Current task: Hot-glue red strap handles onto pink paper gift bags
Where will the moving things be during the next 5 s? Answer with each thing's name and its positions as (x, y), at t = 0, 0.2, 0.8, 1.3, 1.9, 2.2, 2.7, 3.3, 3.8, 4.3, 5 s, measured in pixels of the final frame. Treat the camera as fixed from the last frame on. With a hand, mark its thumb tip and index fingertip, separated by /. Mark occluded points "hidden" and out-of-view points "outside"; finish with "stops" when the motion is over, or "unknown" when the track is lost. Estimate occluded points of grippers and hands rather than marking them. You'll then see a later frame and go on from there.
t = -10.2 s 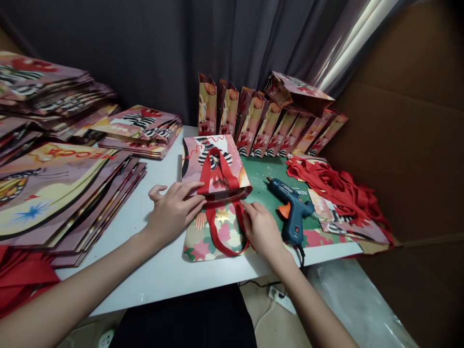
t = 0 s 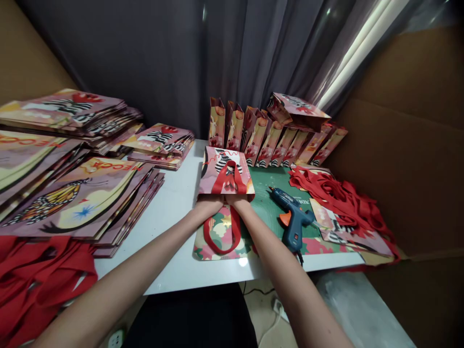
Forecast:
right hand: (223, 185)/(224, 177) (222, 186)/(222, 176) (220, 201)/(223, 205) (226, 201)/(229, 205) (221, 221)/(216, 225) (206, 245)/(200, 242) (211, 244)/(207, 251) (253, 221)/(249, 227) (217, 247)/(208, 249) (214, 244)/(209, 248) (241, 231)/(239, 236)

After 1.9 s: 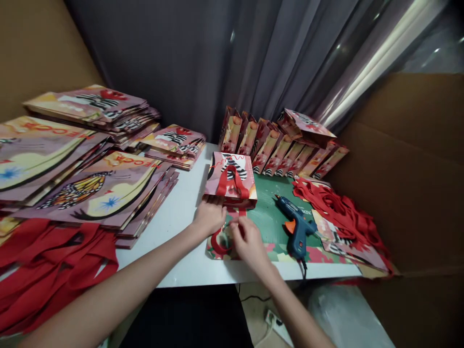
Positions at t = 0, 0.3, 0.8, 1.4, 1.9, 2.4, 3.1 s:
right hand: (234, 222)/(228, 226) (218, 244)/(213, 240) (223, 244)/(220, 249) (267, 224)/(262, 229) (228, 247)/(221, 247) (227, 243)/(222, 247) (254, 233)/(250, 238)

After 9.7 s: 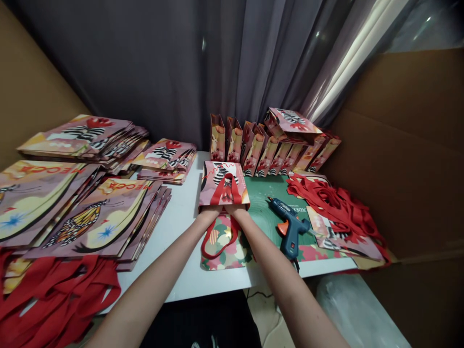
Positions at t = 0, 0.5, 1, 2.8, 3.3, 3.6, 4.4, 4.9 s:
pink paper gift bag with red handles: (224, 186) (226, 186) (222, 185) (217, 188) (213, 196) (218, 213) (214, 208) (204, 221)
right hand: (222, 196)/(225, 184) (218, 197)/(220, 190) (220, 201)/(219, 195) (238, 218)/(233, 216) (246, 215)/(239, 215) (254, 220)/(252, 205) (247, 221)/(246, 214) (235, 197)/(232, 195)

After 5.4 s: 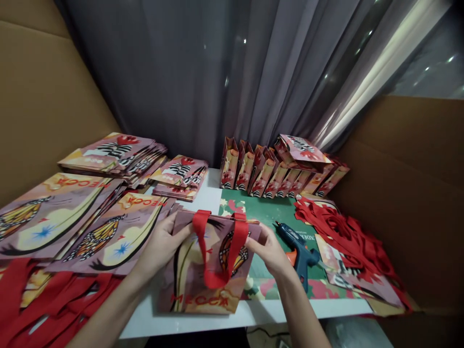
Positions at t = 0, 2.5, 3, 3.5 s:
pink paper gift bag with red handles: (209, 263) (207, 264) (35, 298) (12, 221)
left hand: (200, 221)/(198, 217) (126, 270)/(116, 233) outside outside
right hand: (242, 236)/(239, 227) (229, 247)/(230, 239) (185, 222)/(187, 223) (204, 233)/(206, 238)

